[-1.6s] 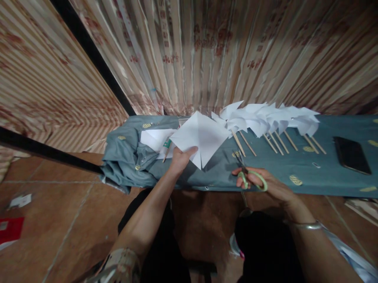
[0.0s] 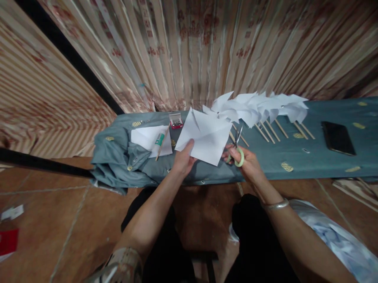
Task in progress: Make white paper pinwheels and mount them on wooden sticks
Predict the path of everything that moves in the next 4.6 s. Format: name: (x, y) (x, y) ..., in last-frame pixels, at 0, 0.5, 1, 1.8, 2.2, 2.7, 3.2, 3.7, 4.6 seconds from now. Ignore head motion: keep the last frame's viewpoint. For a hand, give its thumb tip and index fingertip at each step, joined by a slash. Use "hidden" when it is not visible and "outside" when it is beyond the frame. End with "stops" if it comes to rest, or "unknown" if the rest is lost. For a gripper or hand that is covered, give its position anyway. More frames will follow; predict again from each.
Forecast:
white paper square with diagonal slits: (204, 137) (195, 131) (198, 133) (199, 133) (198, 133) (196, 132) (199, 134) (201, 136) (203, 138)
green-handled scissors: (237, 148) (216, 174) (216, 172) (216, 173) (215, 173) (215, 171) stops
left hand: (195, 140)/(192, 135) (185, 135)/(182, 129) (188, 137)/(186, 131) (189, 138)/(187, 133) (189, 137)/(186, 132) (187, 137)/(184, 132) (191, 139)/(188, 134) (192, 140)/(191, 135) (195, 141)/(194, 138)
right hand: (228, 149)/(224, 149) (211, 179)/(207, 180) (211, 177)/(207, 177) (210, 178)/(208, 178) (209, 179)/(208, 178) (209, 178)/(208, 177) (209, 177)/(208, 176) stops

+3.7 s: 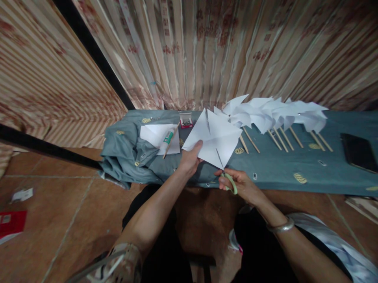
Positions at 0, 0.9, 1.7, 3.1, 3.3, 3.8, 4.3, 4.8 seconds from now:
white paper square with diagonal slits: (212, 138) (213, 140) (214, 141) (212, 140) (204, 134) (221, 158) (232, 152) (220, 140)
green-handled scissors: (225, 174) (226, 173) (226, 173) (224, 173) (233, 177) (264, 154) (266, 153) (247, 145)
left hand: (203, 141)/(201, 136) (205, 142)/(204, 139) (206, 143)/(203, 139) (203, 141)/(201, 136) (196, 137)/(192, 131) (214, 155)/(210, 149) (207, 140)/(216, 145) (227, 148)/(224, 145)
right hand: (217, 179)/(215, 178) (217, 178)/(218, 178) (218, 176)/(219, 179) (218, 177)/(217, 182) (229, 183)/(225, 183) (249, 163)/(251, 155) (247, 158)/(250, 152) (230, 147)/(234, 142)

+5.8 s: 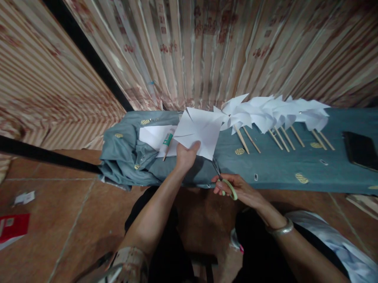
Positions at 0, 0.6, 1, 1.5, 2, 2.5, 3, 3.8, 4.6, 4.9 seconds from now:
white paper square with diagonal slits: (198, 132) (206, 136) (210, 139) (212, 140) (214, 141) (212, 140) (212, 140) (213, 141) stops
left hand: (200, 142)/(195, 134) (206, 146)/(202, 140) (208, 149)/(206, 145) (211, 150)/(209, 146) (212, 151)/(210, 146) (211, 150)/(209, 146) (211, 150)/(208, 145) (212, 150)/(209, 145) stops

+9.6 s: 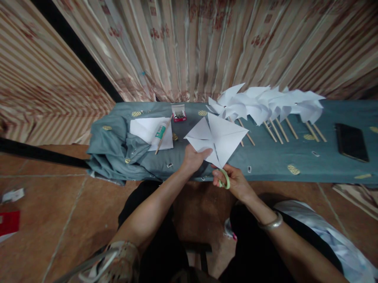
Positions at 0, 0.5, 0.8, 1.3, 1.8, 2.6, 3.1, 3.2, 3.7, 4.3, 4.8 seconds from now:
white paper square with diagonal slits: (214, 139) (214, 139) (214, 139) (210, 139) (202, 136) (201, 143) stops
green-handled scissors: (221, 169) (221, 169) (221, 168) (221, 171) (249, 174) (273, 151) (270, 154) stops
green and white glue stick: (160, 133) (160, 133) (160, 133) (160, 133) (160, 133) (160, 133) (160, 133) (160, 133) (160, 135) (164, 133) (202, 152)
translucent white glue cap: (157, 141) (157, 141) (157, 141) (157, 141) (157, 141) (157, 141) (157, 141) (157, 141) (155, 144) (158, 143) (190, 163)
left hand: (212, 150)/(209, 145) (212, 150)/(209, 146) (212, 150)/(208, 145) (209, 148)/(205, 143) (203, 146)/(197, 139) (198, 156)/(193, 143) (186, 161)/(187, 164) (184, 159)/(187, 159) (158, 143)/(156, 131) (159, 144)/(160, 134) (194, 165)/(196, 153)
right hand: (211, 172)/(211, 173) (211, 173)/(214, 176) (210, 173)/(215, 180) (212, 176)/(214, 182) (241, 182)/(241, 177) (270, 155)/(277, 156) (271, 153)/(276, 154) (269, 151)/(273, 152) (251, 147)/(252, 148) (209, 142)/(207, 141) (196, 158)/(198, 151)

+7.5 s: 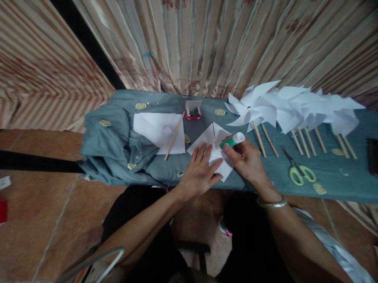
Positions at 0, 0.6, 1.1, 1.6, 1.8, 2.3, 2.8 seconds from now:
green and white glue stick: (232, 141) (239, 139) (240, 142) (233, 142) (231, 142) (229, 141) (227, 141)
right hand: (224, 147)/(225, 144) (233, 139)/(233, 141) (241, 139)/(238, 144) (224, 147)/(226, 145) (223, 147)/(226, 145) (221, 146)/(225, 144) (219, 146)/(223, 143)

